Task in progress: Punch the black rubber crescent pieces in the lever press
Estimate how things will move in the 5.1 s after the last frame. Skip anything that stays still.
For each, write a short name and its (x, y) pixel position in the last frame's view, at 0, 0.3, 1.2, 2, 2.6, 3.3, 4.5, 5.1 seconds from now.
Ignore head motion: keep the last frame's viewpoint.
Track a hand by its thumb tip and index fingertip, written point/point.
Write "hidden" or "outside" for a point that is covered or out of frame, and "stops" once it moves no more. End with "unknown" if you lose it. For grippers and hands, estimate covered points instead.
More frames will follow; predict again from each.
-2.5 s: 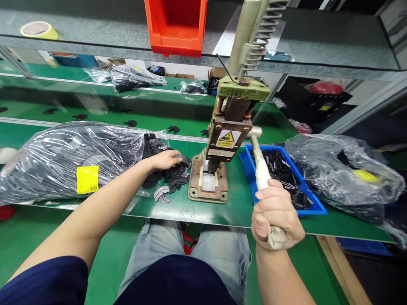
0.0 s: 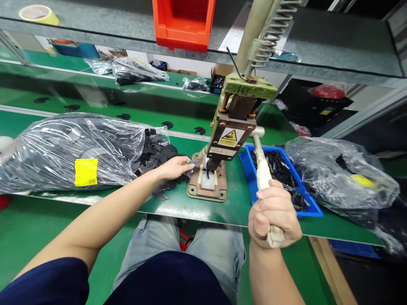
tape-wrapped press lever: (263, 174) (263, 174) (264, 175) (362, 131) stops
black rubber crescent piece: (207, 170) (207, 170) (207, 170) (202, 180) (206, 194) (215, 204) hidden hidden
black rubber crescent piece: (193, 164) (200, 163) (200, 166) (192, 176) (197, 192) (209, 204) hidden hidden
small black clip: hidden hidden hidden hidden (215, 197) (223, 207) hidden hidden
left hand: (196, 167)/(190, 170) (205, 167)/(198, 168) (206, 168)/(198, 170) (200, 177)/(190, 181) (209, 192)/(197, 194) (214, 198)/(206, 195) (203, 225)/(196, 227) (168, 210)/(171, 197)

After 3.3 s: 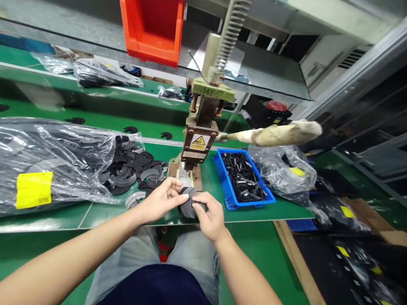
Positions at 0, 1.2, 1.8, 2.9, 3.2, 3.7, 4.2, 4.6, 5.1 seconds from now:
tape-wrapped press lever: (273, 135) (273, 135) (273, 135) (273, 135) (273, 135) (273, 135) (273, 135) (273, 135) (265, 155)
small black clip: hidden hidden hidden (195, 193) (185, 206) (182, 207) (180, 208) (177, 192) (183, 172)
left hand: (188, 196)/(182, 195) (181, 226)/(175, 229) (144, 217)/(147, 203) (182, 204)/(190, 189) (182, 209)/(190, 203) (175, 210)/(179, 205) (177, 211)/(177, 210) (179, 196)/(180, 191) (182, 174)/(184, 175)
right hand: (195, 205)/(192, 200) (240, 157)/(243, 155) (237, 178)/(235, 176) (198, 195)/(199, 188) (189, 201)/(190, 206) (189, 200)/(187, 206) (185, 201)/(185, 206) (203, 183)/(202, 182) (256, 156)/(247, 155)

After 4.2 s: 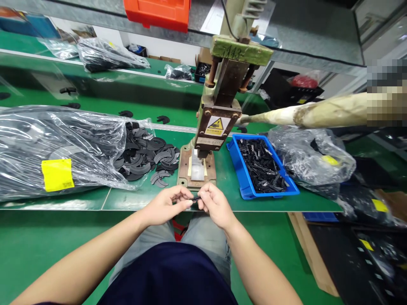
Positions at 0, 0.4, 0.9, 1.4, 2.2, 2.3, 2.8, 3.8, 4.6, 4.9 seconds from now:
tape-wrapped press lever: (337, 111) (337, 111) (322, 142) (252, 164) (251, 161) stops
black rubber crescent piece: hidden hidden hidden hidden hidden (160, 166) (178, 163) (194, 157) (197, 161) (197, 161)
small black clip: (195, 198) (191, 182) (196, 161) hidden hidden hidden hidden hidden hidden hidden
left hand: (192, 201)/(192, 200) (193, 186)/(194, 181) (195, 163)/(197, 165) (178, 161)/(180, 160) (158, 172)/(156, 172) (157, 170)/(157, 169) (180, 167)/(177, 167) (201, 162)/(197, 160) (169, 171)/(175, 166) (168, 166)/(169, 167)
right hand: (200, 191)/(200, 197) (220, 174)/(219, 173) (309, 143)/(289, 143) (241, 195)/(242, 196) stops

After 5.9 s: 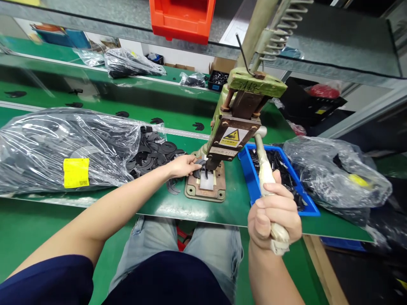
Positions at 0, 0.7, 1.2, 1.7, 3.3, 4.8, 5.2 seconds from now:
tape-wrapped press lever: (266, 175) (400, 136) stops
black rubber crescent piece: (207, 170) (202, 172) (210, 198) (209, 192) hidden hidden hidden
black rubber crescent piece: (198, 165) (193, 168) (199, 196) (203, 204) hidden hidden hidden
small black clip: hidden hidden hidden hidden hidden (217, 211) (208, 198)
left hand: (204, 168)/(195, 167) (202, 168)/(192, 171) (211, 193)/(198, 194) (207, 194)/(197, 194) (202, 224)/(197, 225) (211, 216)/(211, 207) (209, 203)/(207, 195)
right hand: (261, 211)/(259, 216) (289, 166)/(323, 147) (206, 195)/(206, 194) (208, 203)/(208, 202) (276, 166)/(279, 163) (221, 215)/(220, 211) (229, 213)/(227, 201)

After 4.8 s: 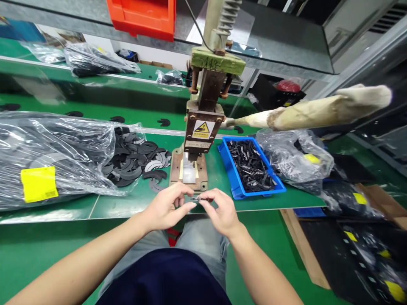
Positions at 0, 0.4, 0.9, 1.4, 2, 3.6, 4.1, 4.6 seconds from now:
tape-wrapped press lever: (312, 114) (312, 114) (310, 118) (236, 164) (234, 162) (236, 161) (236, 163) (233, 160)
black rubber crescent piece: (155, 186) (155, 186) hidden hidden (159, 198) (184, 159) (183, 159) (185, 164)
small black clip: (198, 199) (190, 188) (188, 163) (186, 163) hidden hidden hidden hidden
left hand: (193, 204)/(193, 196) (190, 193)/(189, 186) (185, 165)/(187, 166) (181, 166)/(187, 165) (158, 219)/(166, 205) (191, 164)/(187, 163) (192, 158)/(186, 160) (150, 174)/(154, 167)
right hand: (202, 202)/(201, 198) (208, 198)/(205, 187) (347, 127)/(322, 98) (229, 197)/(232, 203) (231, 194)/(232, 200) (231, 195)/(234, 200) (231, 192)/(232, 199) (230, 192)/(233, 199)

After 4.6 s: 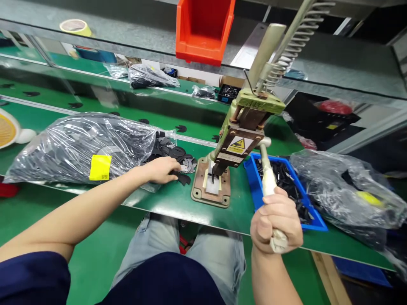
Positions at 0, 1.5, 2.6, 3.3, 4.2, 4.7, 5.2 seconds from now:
tape-wrapped press lever: (269, 182) (269, 182) (366, 150) stops
black rubber crescent piece: (212, 175) (212, 175) (214, 201) (213, 194) (225, 207) hidden hidden
black rubber crescent piece: hidden (206, 169) (203, 193) (208, 205) (219, 209) hidden hidden
small black clip: hidden hidden hidden (219, 204) (234, 206) hidden hidden
left hand: (177, 178)/(181, 172) (210, 172)/(201, 174) (212, 194)/(200, 197) (211, 195)/(201, 197) (212, 206)/(203, 210) (206, 228)/(199, 228) (206, 227)/(199, 229)

